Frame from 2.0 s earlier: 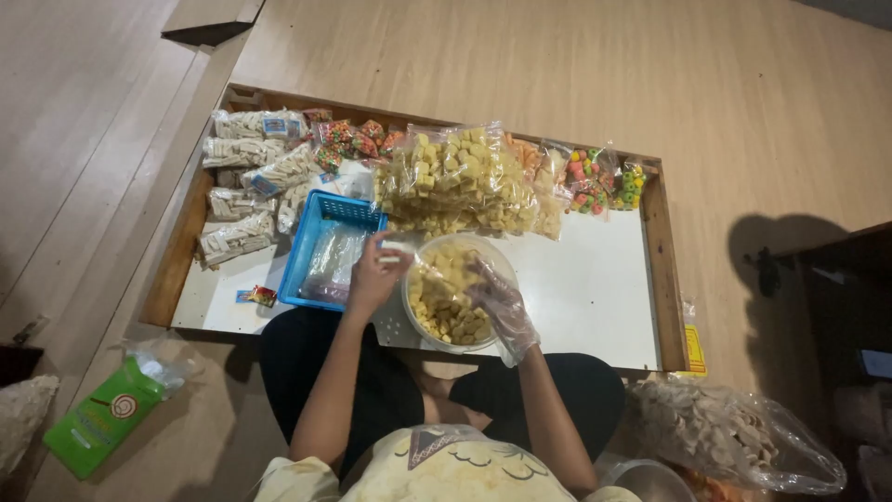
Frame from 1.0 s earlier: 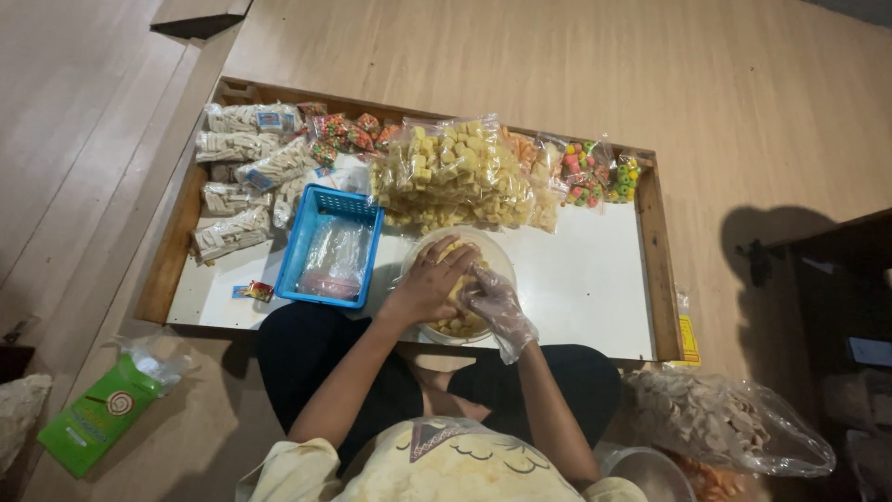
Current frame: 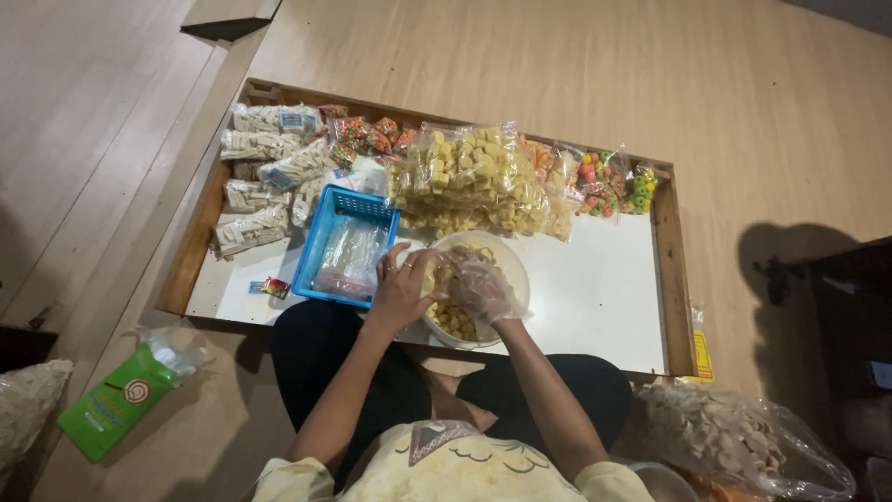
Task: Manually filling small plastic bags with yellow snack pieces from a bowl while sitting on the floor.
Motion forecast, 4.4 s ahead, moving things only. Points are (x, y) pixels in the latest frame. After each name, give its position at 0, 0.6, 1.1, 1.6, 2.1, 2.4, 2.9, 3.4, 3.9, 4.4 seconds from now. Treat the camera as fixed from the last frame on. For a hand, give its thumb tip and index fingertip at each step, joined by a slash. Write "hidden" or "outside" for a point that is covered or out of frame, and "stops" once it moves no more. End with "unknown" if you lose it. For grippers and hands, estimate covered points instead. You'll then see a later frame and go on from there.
small clear zip bag for yellow snacks: (426, 279) (421, 279) (424, 270) (457, 269) (483, 263) (465, 257) (437, 276) (431, 275) (453, 272) (481, 264)
left hand: (444, 298)/(434, 252) (441, 299)/(427, 252) (436, 298)/(430, 245) (488, 293)/(476, 246) (505, 282)/(487, 240) (493, 275)/(461, 227) (456, 300)/(443, 252) (452, 299)/(455, 259) (482, 297)/(476, 254) (501, 280)/(485, 242)
right hand: (445, 283)/(446, 263) (459, 291)/(458, 272) (477, 290)/(481, 277) (488, 270)/(489, 250) (511, 242)/(502, 234) (512, 243)/(506, 235) (474, 297)/(478, 292) (472, 300)/(475, 298) (486, 279)/(486, 262) (497, 265)/(493, 243)

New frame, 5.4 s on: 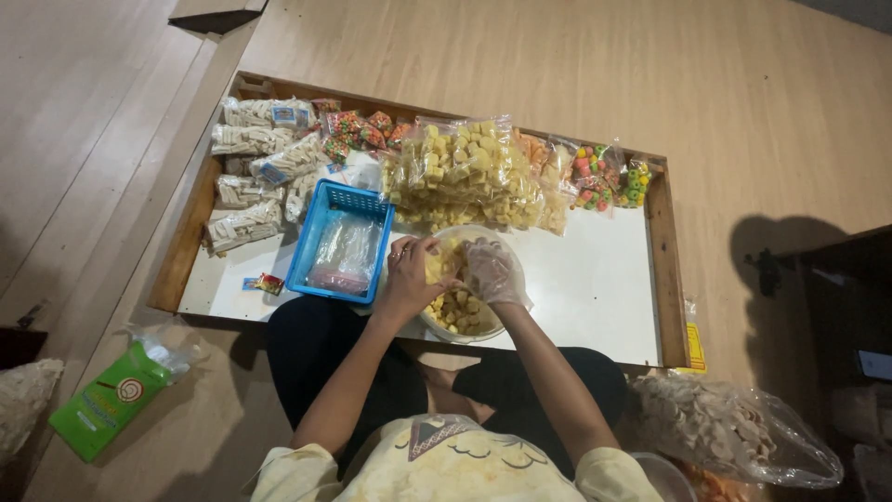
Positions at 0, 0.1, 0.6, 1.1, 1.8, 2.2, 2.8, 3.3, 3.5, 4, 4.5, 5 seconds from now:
small clear zip bag for yellow snacks: (431, 268) (430, 268) (434, 268) (450, 269) (444, 249) (409, 250) (431, 270) (457, 263) (475, 258) stops
left hand: (457, 286)/(438, 242) (458, 285)/(439, 241) (459, 287)/(443, 243) (468, 288)/(464, 252) (470, 261)/(440, 224) (443, 261)/(409, 220) (468, 290)/(457, 250) (480, 279)/(471, 244) (491, 276)/(470, 239) (498, 275)/(476, 237) (482, 307)/(468, 263) (482, 290)/(464, 258)
right hand: (456, 267)/(465, 253) (454, 260)/(464, 247) (477, 273)/(480, 266) (482, 262)/(480, 251) (483, 262)/(482, 255) (466, 287)/(466, 281) (473, 285)/(475, 273) (486, 269)/(481, 243) (493, 260)/(490, 234) (488, 273)/(488, 258) (503, 253)/(499, 248) (510, 253)/(502, 244)

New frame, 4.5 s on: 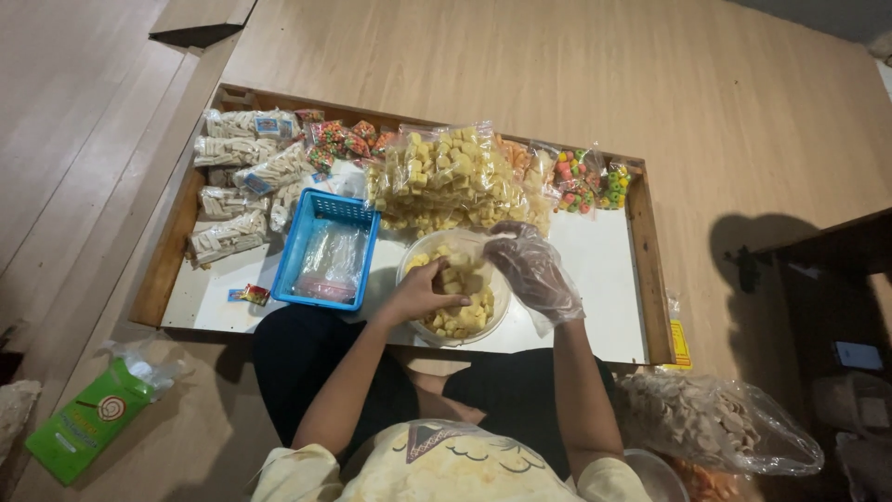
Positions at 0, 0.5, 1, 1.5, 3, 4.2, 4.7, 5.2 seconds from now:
small clear zip bag for yellow snacks: (460, 272) (462, 267) (460, 275) (462, 274) (431, 268) (467, 275) (459, 274) (461, 280)
left hand: (469, 309)/(454, 265) (469, 291)/(450, 260) (478, 301)/(469, 268) (471, 299)/(458, 262) (456, 298)/(433, 239) (495, 310)/(470, 238) (471, 305)/(458, 277) (469, 291)/(463, 271)
right hand: (487, 253)/(483, 249) (495, 253)/(487, 245) (477, 276)/(473, 258) (481, 271)/(481, 259) (445, 332)/(454, 317) (481, 276)/(475, 270) (483, 269)/(480, 258) (475, 276)/(476, 261)

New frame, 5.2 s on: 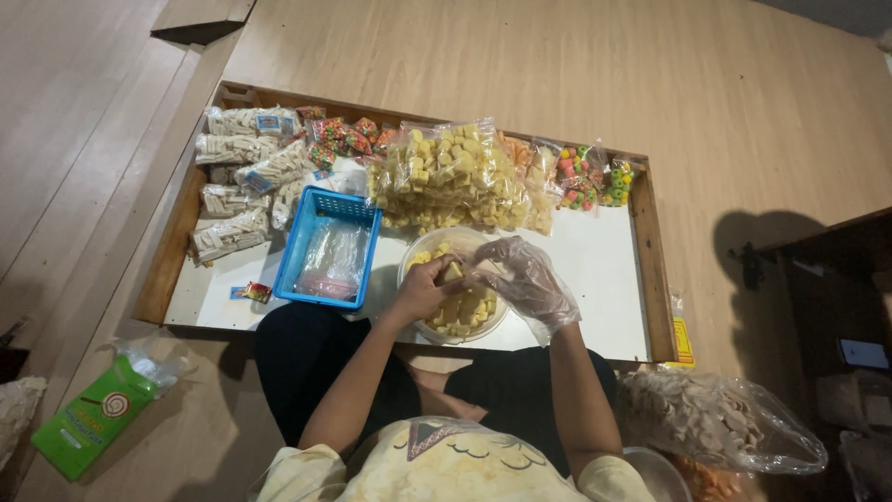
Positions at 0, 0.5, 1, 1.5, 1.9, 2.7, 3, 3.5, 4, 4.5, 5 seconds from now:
left hand: (469, 289)/(463, 268) (476, 306)/(465, 272) (485, 307)/(472, 267) (473, 301)/(472, 257) (469, 279)/(460, 259) (454, 270)/(454, 268) (456, 272)/(457, 269) (460, 272)/(458, 267) (454, 275)/(453, 273) (439, 265)/(438, 265) (429, 248)/(421, 252)
right hand: (475, 274)/(476, 258) (479, 271)/(476, 260) (480, 273)/(474, 261) (477, 274)/(473, 266) (481, 263)/(485, 244) (480, 267)/(481, 264) (480, 264)/(484, 263) (481, 279)/(483, 275) (479, 291)/(478, 284) (489, 269)/(488, 269) (450, 295)/(463, 265)

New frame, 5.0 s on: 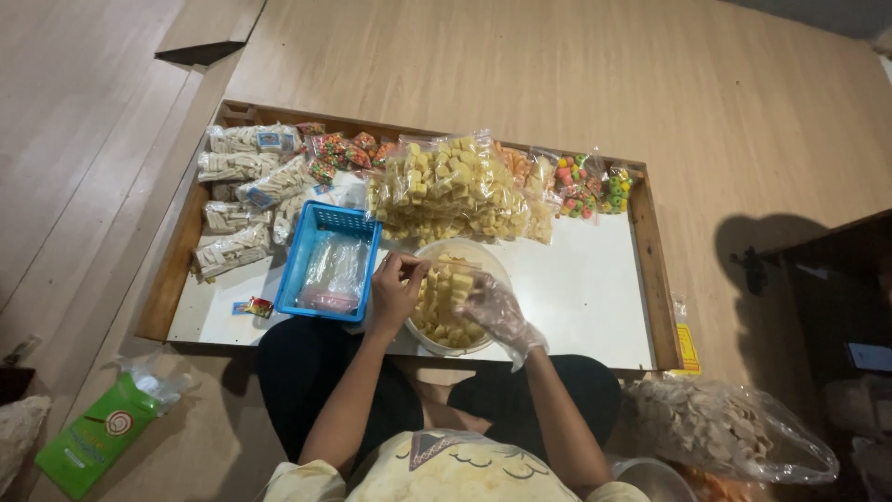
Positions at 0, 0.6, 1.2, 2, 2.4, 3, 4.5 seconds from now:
small clear zip bag for yellow snacks: (449, 290) (439, 163) (432, 162) (433, 162) (447, 160) stops
left hand: (426, 261)/(418, 266) (417, 268)/(398, 252) (418, 267)/(402, 253) (421, 268)/(403, 253) (413, 264)/(397, 251) (333, 295)/(340, 288) (325, 254)/(324, 253)
right hand: (448, 308)/(461, 277) (431, 164)/(445, 163) (430, 154)/(448, 144) (412, 168)/(421, 144) (453, 171)/(459, 157) (471, 258)/(472, 255) (475, 259)/(474, 256)

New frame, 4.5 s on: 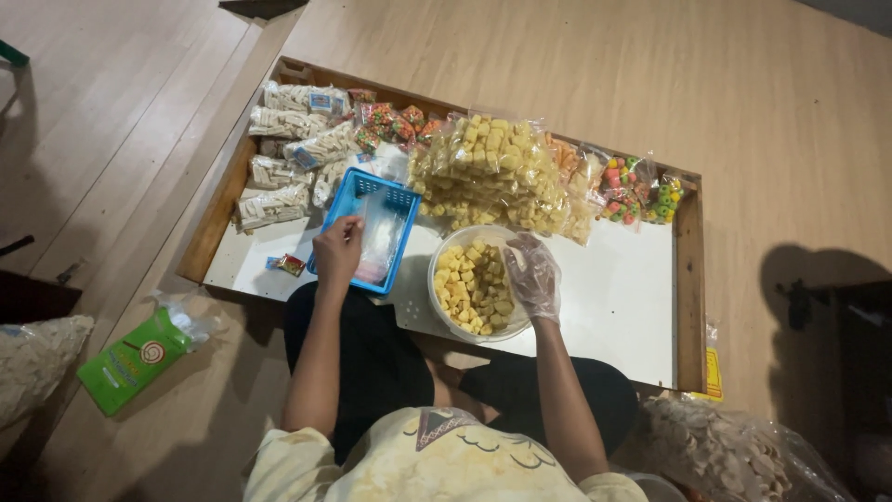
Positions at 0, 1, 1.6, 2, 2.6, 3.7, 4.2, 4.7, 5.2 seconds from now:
small clear zip bag for yellow snacks: (374, 234) (470, 250) (475, 241) (474, 253) (469, 258) (474, 271) (431, 259) (437, 273) (450, 271)
left hand: (360, 222)/(359, 221) (488, 275)/(487, 267) (485, 258)/(474, 258) (497, 279)/(491, 273) (437, 234)/(446, 228) (476, 299)/(497, 249) (448, 285)/(445, 239) (453, 292)/(457, 246) (466, 293)/(468, 245)
right hand: (508, 248)/(508, 246) (491, 262)/(492, 254) (499, 268)/(500, 264) (484, 283)/(495, 262) (486, 287)/(490, 245) (490, 292)/(484, 269) (474, 277)/(477, 256) (464, 285)/(475, 270) (482, 278)/(481, 269)

